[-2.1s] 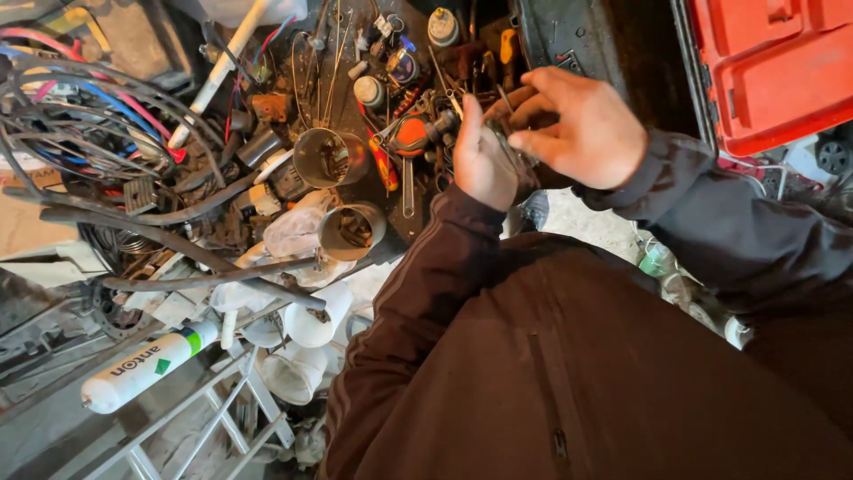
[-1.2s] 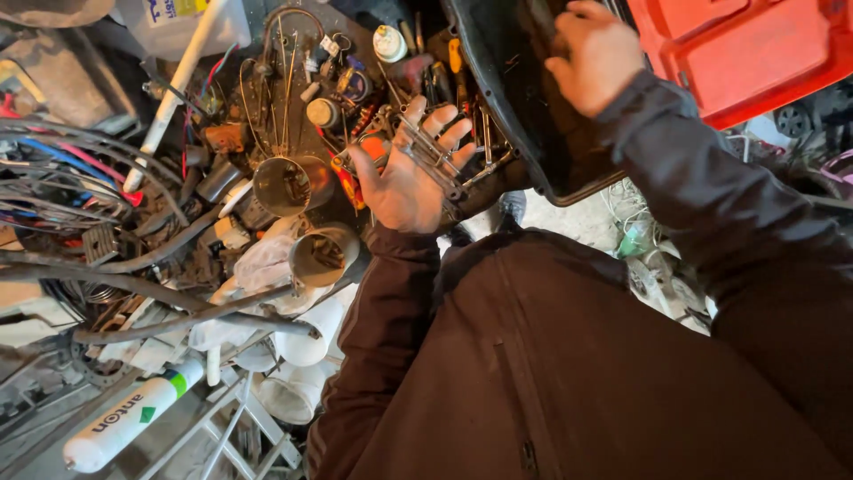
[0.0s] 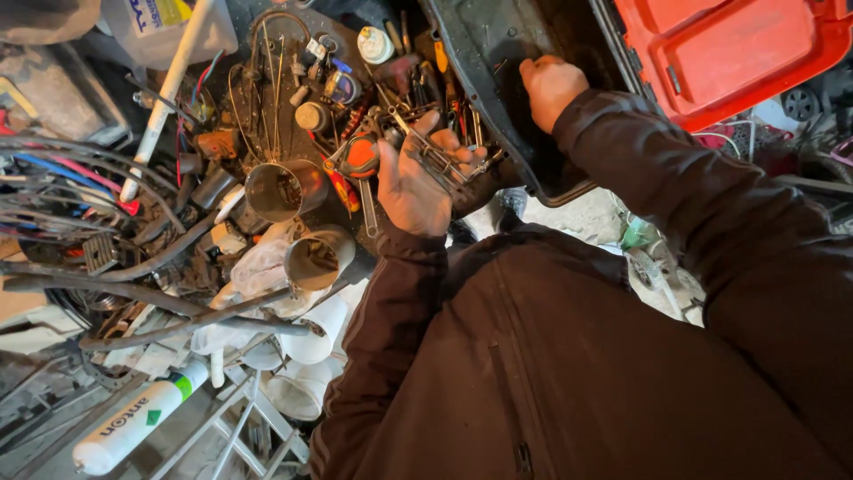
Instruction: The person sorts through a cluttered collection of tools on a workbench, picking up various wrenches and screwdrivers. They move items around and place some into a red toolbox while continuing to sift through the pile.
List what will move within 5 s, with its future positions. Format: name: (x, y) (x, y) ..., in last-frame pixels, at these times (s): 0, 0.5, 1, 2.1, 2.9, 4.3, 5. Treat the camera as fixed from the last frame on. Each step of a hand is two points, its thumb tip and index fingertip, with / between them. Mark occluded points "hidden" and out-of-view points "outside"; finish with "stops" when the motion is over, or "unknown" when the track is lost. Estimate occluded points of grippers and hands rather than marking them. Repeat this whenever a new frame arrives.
bunch of metal hex keys: (437, 160) (436, 162) (420, 174) (412, 180) (323, 227) (416, 168) (420, 178)
left hand: (374, 143)/(434, 115) (385, 140)/(436, 118) (375, 152)/(417, 130) (368, 155)/(410, 136) (281, 219)/(311, 193) (359, 147)/(415, 124) (367, 156)/(415, 134)
right hand: (534, 93)/(531, 78) (519, 78)/(513, 63) (516, 77)/(523, 63) (514, 87)/(507, 75) (247, 116)/(230, 91) (501, 68)/(485, 52) (507, 64)/(496, 50)

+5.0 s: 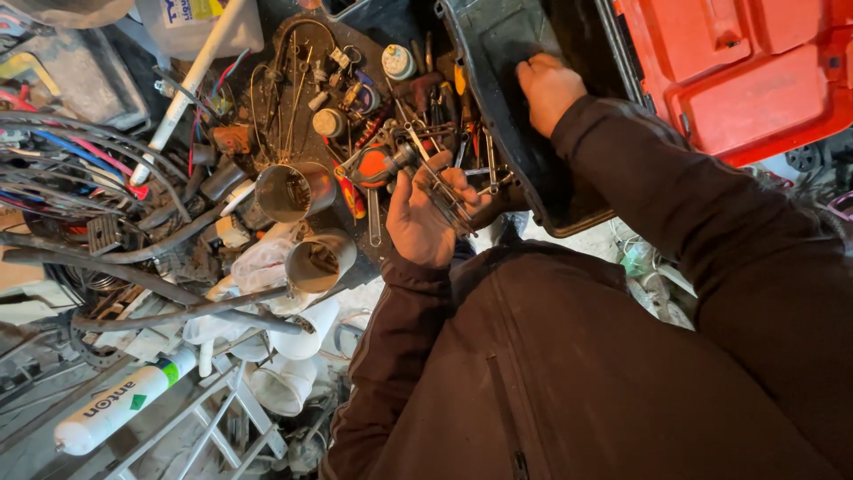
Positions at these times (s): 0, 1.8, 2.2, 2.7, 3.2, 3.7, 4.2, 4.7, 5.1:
bunch of metal hex keys: (446, 199) (357, 201) (434, 188) (463, 191) (345, 244) (313, 232) (425, 192) (387, 221) (350, 252)
left hand: (397, 174)/(445, 156) (304, 178)/(355, 161) (383, 158)/(437, 142) (413, 169)/(460, 149) (301, 235)/(337, 210) (271, 215)/(312, 195) (379, 164)/(428, 153) (341, 206)/(382, 186) (309, 233)/(346, 215)

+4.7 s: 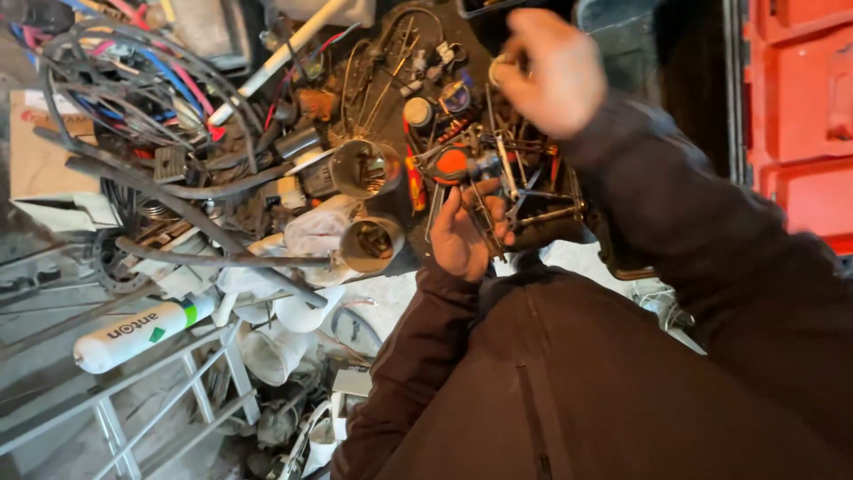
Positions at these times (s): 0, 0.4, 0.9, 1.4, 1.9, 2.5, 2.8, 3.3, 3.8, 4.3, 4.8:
bunch of metal hex keys: (485, 217) (435, 235) (524, 192) (589, 208) (536, 221) (386, 216) (354, 227) (334, 203) (450, 179) (618, 180) (682, 125)
left hand: (446, 189)/(492, 183) (402, 205)/(444, 199) (516, 145)/(542, 155) (577, 160)/(607, 176) (515, 176)/(552, 186) (371, 179)/(405, 184) (343, 191)/(376, 193) (309, 171)/(352, 168) (374, 142)/(461, 126) (517, 134)/(640, 121) (647, 67)/(674, 83)
right hand: (508, 66)/(518, 36) (413, 53)/(401, 34) (790, 150)/(807, 127) (650, 78)/(653, 75) (650, 97)/(667, 87) (403, 71)/(410, 47) (358, 44)/(357, 26) (359, 39)/(355, 29) (534, 122)/(493, 129) (757, 166)/(712, 162) outside/(843, 161)

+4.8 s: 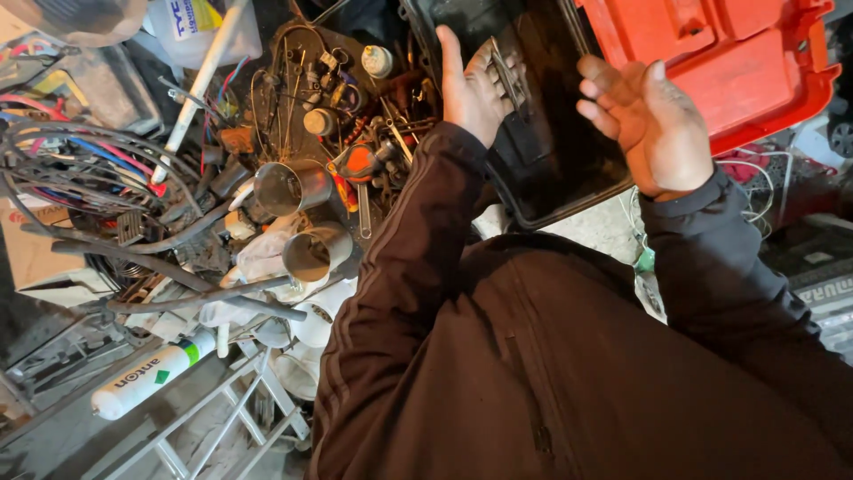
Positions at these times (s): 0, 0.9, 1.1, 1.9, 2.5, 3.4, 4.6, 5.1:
bunch of metal hex keys: (507, 75) (478, 88) stops
chrome and blue fitting: hidden (340, 164) (340, 164) (340, 164) (340, 164) (340, 164) hidden (331, 133)
silver combination wrench: hidden (380, 150) (380, 150) (379, 144) (479, 127) (489, 129) stops
dull steel wrench: hidden hidden hidden (381, 135) (483, 125) hidden hidden hidden
left hand: (437, 37)/(500, 34) (358, 230)/(362, 221) (356, 233)/(357, 222) (364, 221)/(371, 213) (381, 213)/(389, 206) (378, 218)/(383, 208) (356, 182)/(345, 165) (330, 174)/(317, 157)
right hand: (664, 70)/(620, 69) (388, 203)/(392, 190) (374, 177)/(392, 146) (395, 171)/(398, 154) (489, 147)/(492, 131) (382, 179)/(383, 159) (359, 158)/(356, 126) (347, 122)/(350, 108)

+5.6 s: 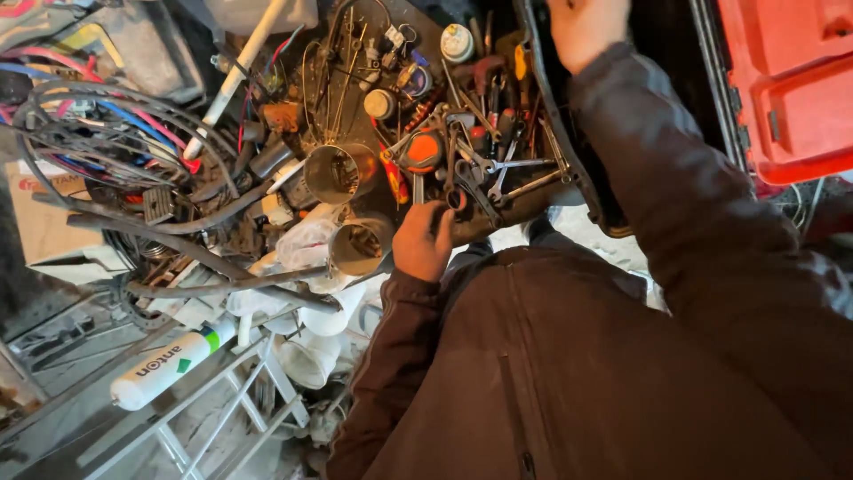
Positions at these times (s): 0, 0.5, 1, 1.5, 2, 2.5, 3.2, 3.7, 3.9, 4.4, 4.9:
left hand: (452, 210)/(442, 202) (450, 177)/(425, 159) (457, 191)/(427, 163) (461, 196)/(423, 166) (477, 179)/(433, 147) (542, 131)/(532, 115) (568, 56)/(555, 61) unknown
right hand: outside (448, 146)/(459, 113) (440, 147)/(453, 121) (440, 140)/(451, 117) (487, 86)/(486, 76) (675, 12)/(680, 8) (564, 162)/(556, 115) unknown

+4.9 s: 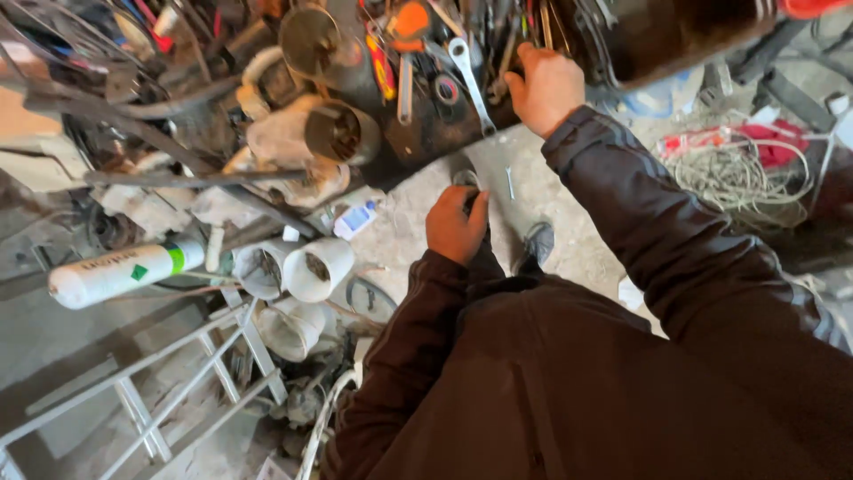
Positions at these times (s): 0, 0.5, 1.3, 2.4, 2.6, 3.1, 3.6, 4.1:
orange and black tape measure: (411, 20) (411, 20) (411, 20) (411, 20) (411, 20) (411, 20) (411, 20) (443, 15)
large silver ratchet ring wrench: (472, 85) outside hidden outside hidden hidden hidden hidden
left hand: (488, 193)/(478, 194) (522, 92)/(497, 102) (487, 33)/(470, 50) outside outside (450, 47)/(414, 47) (459, 34)/outside (470, 31)/(422, 1)
right hand: (505, 77)/(521, 58) (493, 28)/outside outside outside outside (494, 33)/outside (486, 50)/outside (479, 20)/(490, 2)

